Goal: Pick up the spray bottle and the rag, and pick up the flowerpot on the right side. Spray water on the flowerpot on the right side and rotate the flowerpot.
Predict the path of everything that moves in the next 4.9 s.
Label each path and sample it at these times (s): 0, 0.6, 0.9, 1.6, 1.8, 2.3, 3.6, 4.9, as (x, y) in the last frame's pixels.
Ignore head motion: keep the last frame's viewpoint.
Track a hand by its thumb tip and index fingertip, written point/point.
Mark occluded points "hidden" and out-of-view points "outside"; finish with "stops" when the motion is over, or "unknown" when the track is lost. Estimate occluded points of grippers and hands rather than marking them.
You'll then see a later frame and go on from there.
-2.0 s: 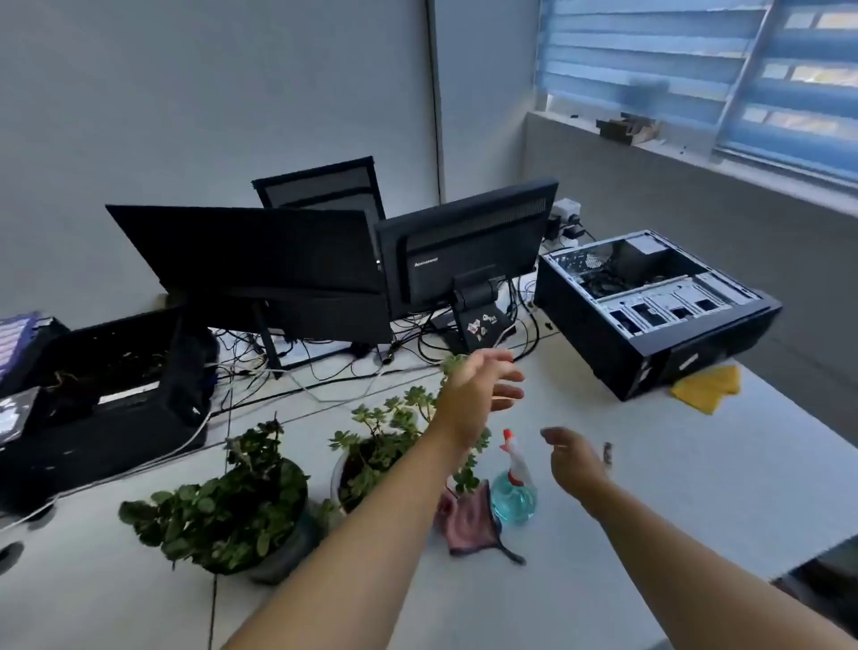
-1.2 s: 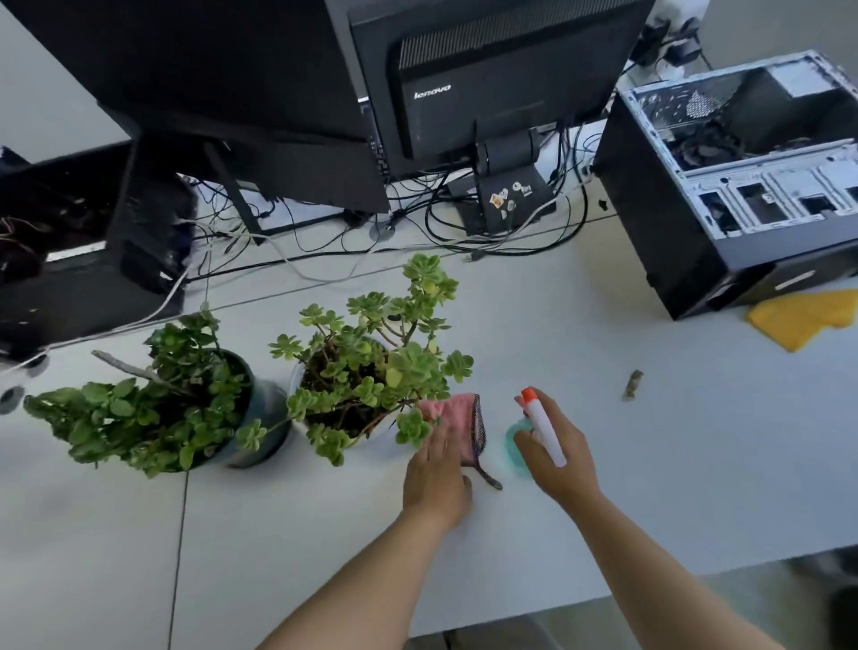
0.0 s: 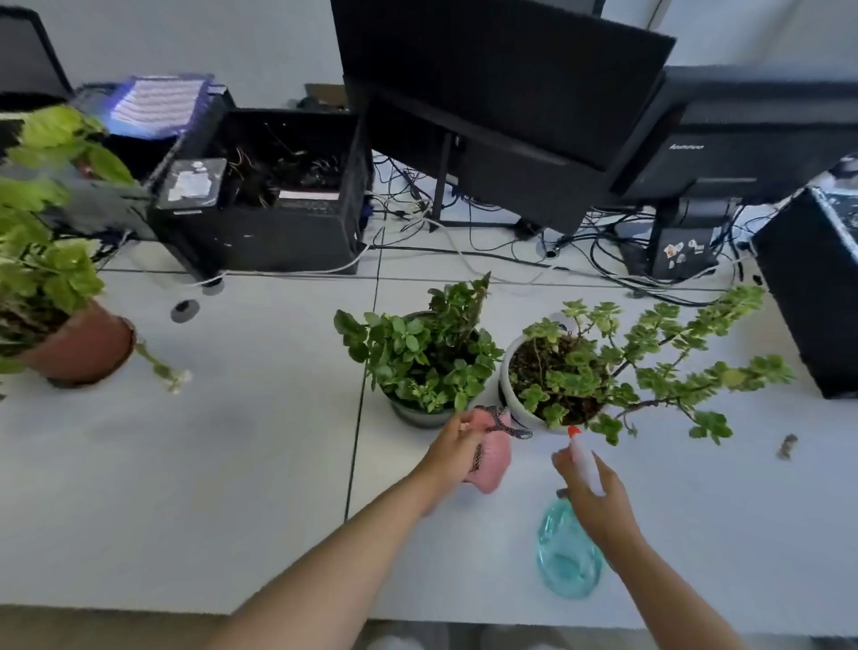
teal spray bottle with white and red nozzle: (574, 523) (583, 549) (602, 519) (591, 518) (592, 522) (604, 536) (607, 543) (645, 565)
pink rag with dark trim: (488, 450) (519, 476) (538, 461) (535, 451) (526, 450) (540, 501) stops
white flowerpot with light green succulent: (555, 381) (555, 381) (555, 381) (555, 381) (555, 381) (553, 383) (565, 392) (586, 408)
left hand: (485, 425)/(482, 416) (518, 459)/(514, 445) (535, 432)/(530, 423) (521, 418)/(526, 417) (503, 415)/(529, 433) (537, 421)/(518, 407) (537, 428)/(545, 435) (525, 413)/(535, 416)
right hand: (557, 456)/(555, 463) (583, 508)/(573, 487) (613, 467)/(603, 463) (591, 455)/(586, 462) (591, 459)/(586, 465) (604, 464)/(599, 470) (607, 473)/(604, 484) (639, 503)/(634, 506)

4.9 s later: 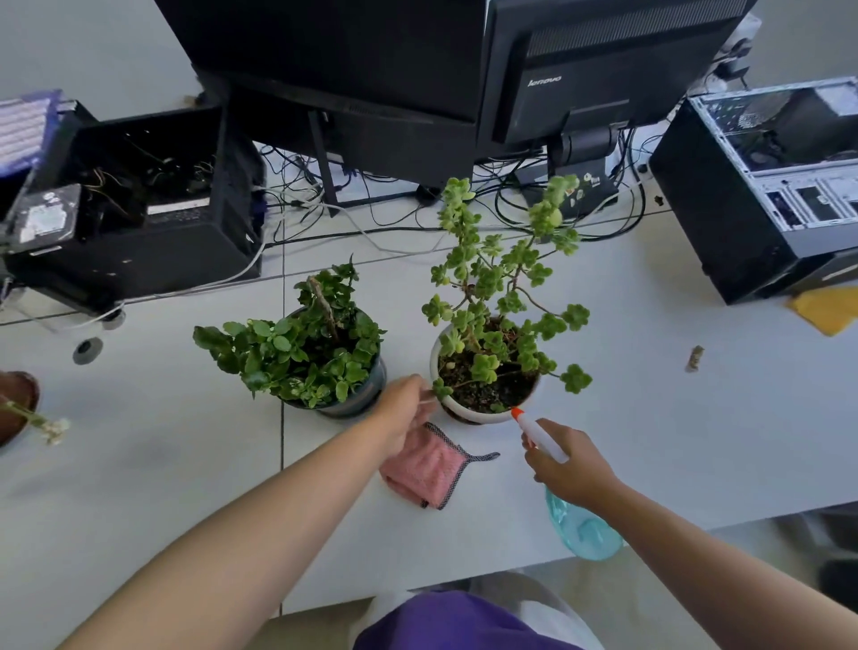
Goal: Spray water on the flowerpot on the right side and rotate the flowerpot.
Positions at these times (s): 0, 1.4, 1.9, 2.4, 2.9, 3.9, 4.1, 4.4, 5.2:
teal spray bottle with white and red nozzle: (572, 499) (579, 520) (592, 521) (597, 513) (581, 501) (584, 499) (581, 498) (589, 498) (606, 481)
white flowerpot with light green succulent: (485, 367) (510, 390) (509, 376) (497, 375) (496, 376) (517, 372) (518, 372) (509, 372) (511, 345)
left hand: (424, 385)/(435, 385) (475, 426)/(482, 434) (478, 416)/(485, 416) (451, 397)/(439, 378) (453, 397)/(442, 370) (480, 401)/(484, 404) (487, 407)/(489, 405) (458, 386)/(459, 381) (477, 370)/(474, 370)
right hand: (530, 450)/(529, 453) (535, 466)/(537, 470) (555, 459)/(558, 467) (557, 450)/(558, 459) (539, 445)/(541, 451) (531, 435)/(538, 440) (524, 435)/(533, 439) (553, 434)/(559, 444) (575, 421)/(576, 428)

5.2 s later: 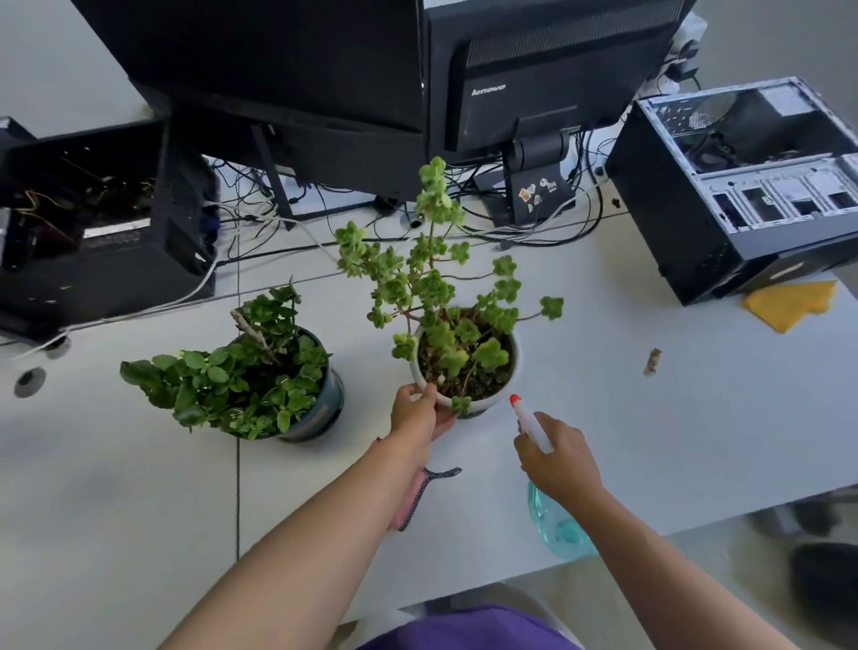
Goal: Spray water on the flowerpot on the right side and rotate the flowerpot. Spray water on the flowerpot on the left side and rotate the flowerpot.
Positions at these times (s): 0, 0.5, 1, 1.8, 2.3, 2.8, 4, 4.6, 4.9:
teal spray bottle with white and red nozzle: (556, 499) (410, 482) (356, 485) (375, 481) (382, 491) (375, 503) (382, 478) stops
left hand: (432, 387)/(429, 386) (292, 447)/(297, 446) (283, 429)/(263, 412) (247, 436)/(216, 407) (236, 438)/(216, 418) (285, 431)/(237, 415) (229, 420)/(208, 404) (260, 425)/(225, 409) (249, 423)/(213, 398)
right hand: (526, 437)/(527, 444) (371, 441)/(373, 441) (311, 428)/(318, 438) (324, 427)/(340, 434) (330, 438)/(344, 449) (320, 456)/(332, 460) (336, 428)/(348, 438) stops

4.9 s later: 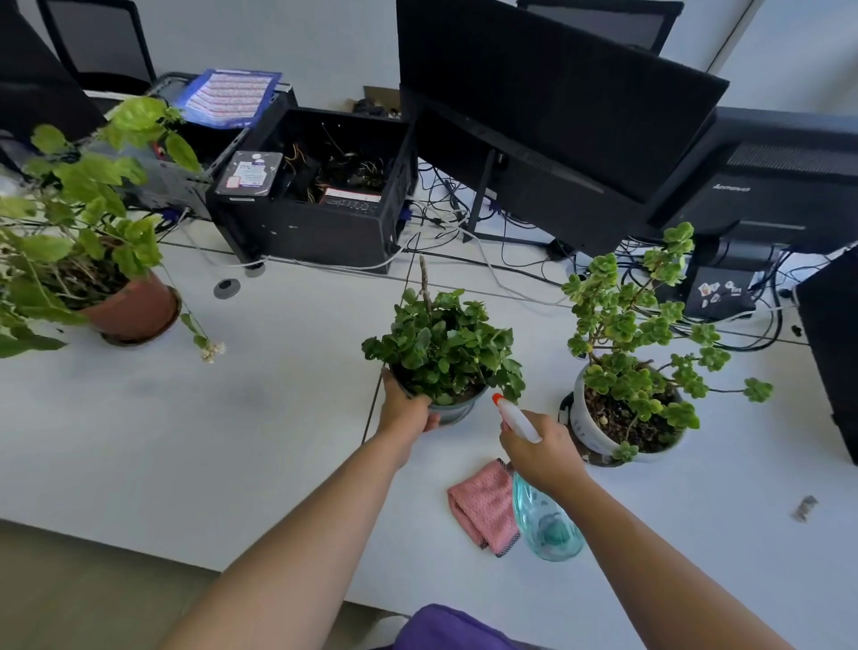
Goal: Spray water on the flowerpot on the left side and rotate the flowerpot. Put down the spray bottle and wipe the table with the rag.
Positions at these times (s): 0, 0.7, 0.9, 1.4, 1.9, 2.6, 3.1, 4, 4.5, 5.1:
teal spray bottle with white and red nozzle: (540, 496) (541, 492) (543, 489) (534, 465) (530, 461) (537, 478) (671, 529) (746, 539) stops
pink rag with dark trim: (484, 507) (484, 507) (484, 507) (484, 507) (484, 507) (484, 507) (484, 507) (484, 507) (452, 485) (427, 407)
dark blue flowerpot with dark green plant: (440, 367) (442, 363) (444, 365) (443, 366) (440, 367) (464, 364) (493, 359) (493, 359) (493, 359) (474, 299)
left hand: (422, 397)/(394, 363) (439, 396)/(411, 360) (431, 382)/(389, 358) (425, 394)/(407, 367) (403, 374)/(408, 359) (460, 384)/(445, 370) (532, 431)/(483, 419) (589, 482)/(595, 451) (459, 495)/(452, 467) (429, 415)/(409, 391)
right hand: (508, 432)/(519, 451) (510, 434)/(516, 447) (513, 428)/(519, 442) (501, 398)/(509, 415) (494, 391)/(492, 398) (527, 436)/(530, 427) (728, 482)/(723, 495) (598, 587)/(591, 570) (472, 424)/(513, 399) (444, 342)/(502, 327)

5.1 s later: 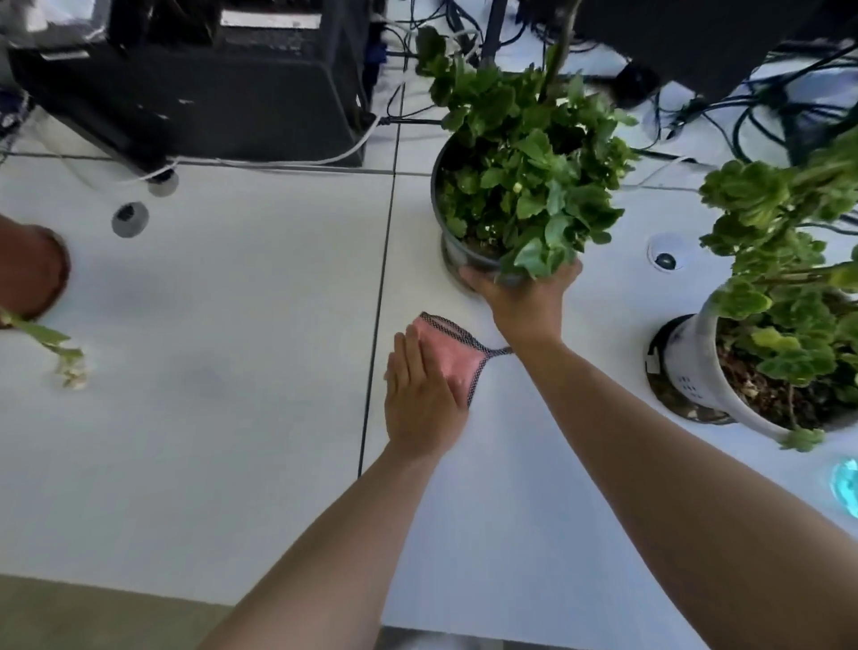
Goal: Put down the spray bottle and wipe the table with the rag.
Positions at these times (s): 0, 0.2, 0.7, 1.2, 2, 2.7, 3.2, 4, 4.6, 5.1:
pink rag with dark trim: (446, 362) (432, 319) (551, 341) (424, 313) (464, 375) (586, 342) (685, 341) (608, 347) (476, 367) (702, 491)
white flowerpot with light green succulent: (771, 362) (771, 362) (771, 362) (771, 362) (771, 362) (801, 307) (842, 255) stops
dark blue flowerpot with dark green plant: (509, 204) (488, 173) (474, 166) stops
left hand: (451, 381)/(419, 346) (463, 337)/(400, 298) (572, 352)/(538, 313) (442, 316)/(404, 301) (476, 392)/(441, 360) (597, 350)/(567, 311) (693, 357)/(682, 309) (614, 360)/(592, 319) (480, 381)/(448, 349) (723, 521)/(707, 454)
right hand: (464, 279)/(552, 240) (448, 236)/(542, 196) (578, 419)/(602, 405) (581, 450)/(607, 433) (592, 461)/(611, 432) (733, 344)/(820, 333) (852, 359)/outside (774, 420)/(750, 395) (738, 423)/(697, 397) (767, 462)/(727, 444)

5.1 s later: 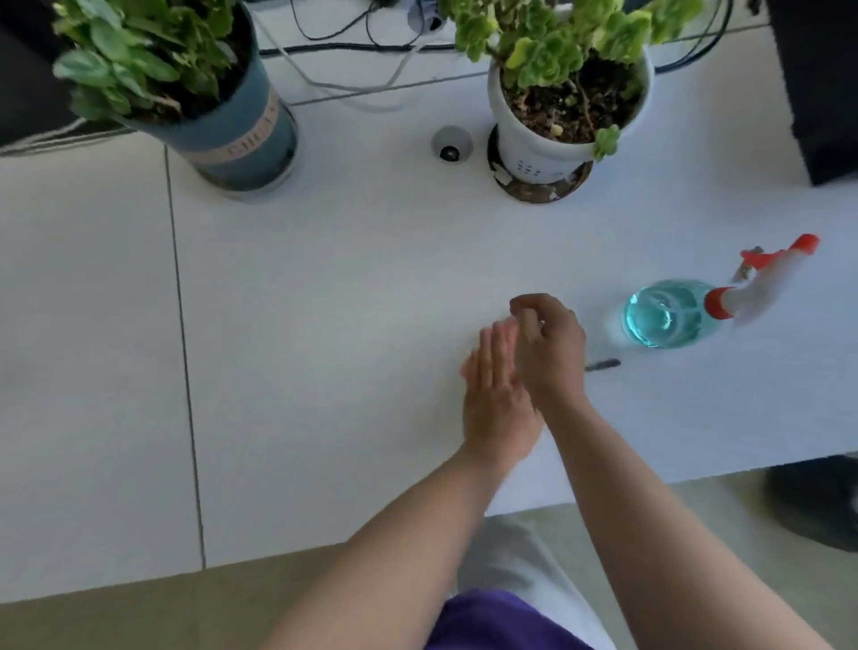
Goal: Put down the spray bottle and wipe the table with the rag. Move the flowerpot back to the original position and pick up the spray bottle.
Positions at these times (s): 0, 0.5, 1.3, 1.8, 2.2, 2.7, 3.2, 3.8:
pink rag with dark trim: (507, 359) (320, 379) (446, 377) (400, 252) (382, 243) stops
dark blue flowerpot with dark green plant: (208, 94) (208, 94) (208, 94) (208, 94) (208, 94) (212, 118) (233, 246) (227, 243)
left hand: (533, 382)/(509, 326) (330, 389)/(311, 359) (408, 410)/(396, 372) (275, 342)/(285, 296) (141, 147)/(155, 151) (98, 155)/(150, 148) (170, 315)/(180, 289) (484, 90)/(504, 92)
right hand: (530, 313)/(505, 308) (442, 348)/(421, 349) (451, 411)/(449, 390) (398, 287)/(377, 241) (291, 96)/(306, 113) (280, 72)/(260, 97) (350, 216)/(316, 220) (764, 50)/(665, 91)

